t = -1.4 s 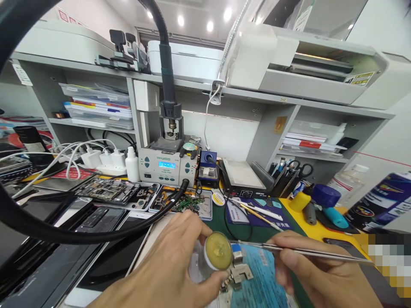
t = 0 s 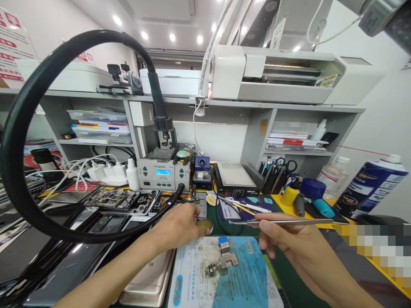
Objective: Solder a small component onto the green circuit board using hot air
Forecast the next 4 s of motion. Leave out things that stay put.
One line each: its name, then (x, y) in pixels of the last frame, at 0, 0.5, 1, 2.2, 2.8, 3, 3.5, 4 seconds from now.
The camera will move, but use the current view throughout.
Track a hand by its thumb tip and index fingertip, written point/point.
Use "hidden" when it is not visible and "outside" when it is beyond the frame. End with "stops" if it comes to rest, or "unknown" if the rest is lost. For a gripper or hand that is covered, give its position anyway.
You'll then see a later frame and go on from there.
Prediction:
metal tweezers: (283, 222) (277, 228) (276, 226) (262, 248) (261, 249) (261, 249) (262, 249) (266, 248)
left hand: (207, 229)/(199, 224) (193, 228)/(205, 225) (198, 225)/(209, 228) (194, 257)/(201, 256) (201, 275)/(203, 270) (201, 274)/(204, 272) stops
right hand: (261, 223)/(254, 219) (254, 228)/(248, 224) (254, 229)/(249, 226) (243, 261)/(239, 261) (243, 265)/(238, 260) stops

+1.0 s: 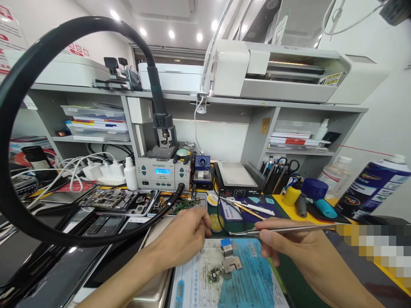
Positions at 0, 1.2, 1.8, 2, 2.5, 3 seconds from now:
metal tweezers: (284, 229) (268, 253) (267, 253) (268, 253) (268, 253) (272, 252)
left hand: (199, 227)/(212, 230) (196, 261)/(203, 261) (203, 281)/(205, 275) (203, 280)/(207, 278) (204, 280)/(207, 278) (204, 280)/(205, 281)
right hand: (261, 233)/(253, 228) (248, 266)/(244, 265) (248, 271)/(243, 265) stops

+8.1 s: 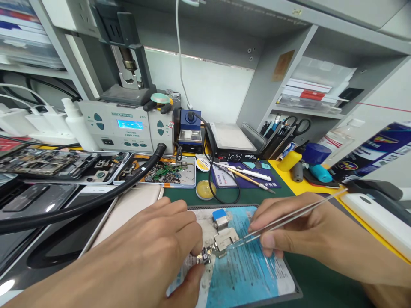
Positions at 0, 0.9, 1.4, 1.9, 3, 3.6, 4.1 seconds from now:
metal tweezers: (284, 221) (281, 228) (284, 228) (280, 229) (280, 226) stops

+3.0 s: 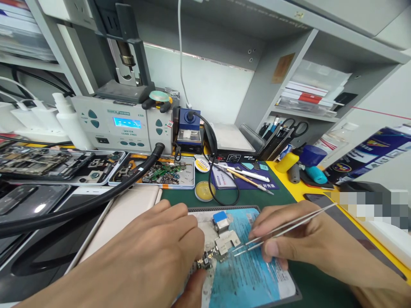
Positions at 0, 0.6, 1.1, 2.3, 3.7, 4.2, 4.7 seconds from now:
metal tweezers: (283, 229) (283, 229) (284, 229) (286, 230) (293, 231) (295, 232) (286, 234)
left hand: (190, 263)/(193, 274) (188, 264)/(194, 273) (190, 265)/(194, 273) (189, 265)/(196, 268) (190, 265)/(196, 266) unknown
right hand: (263, 251)/(253, 239) (267, 252)/(258, 241) (269, 253)/(259, 241) (266, 250)/(258, 242) (275, 259)/(266, 244) (272, 257)/(262, 240) (258, 255)/(255, 247)

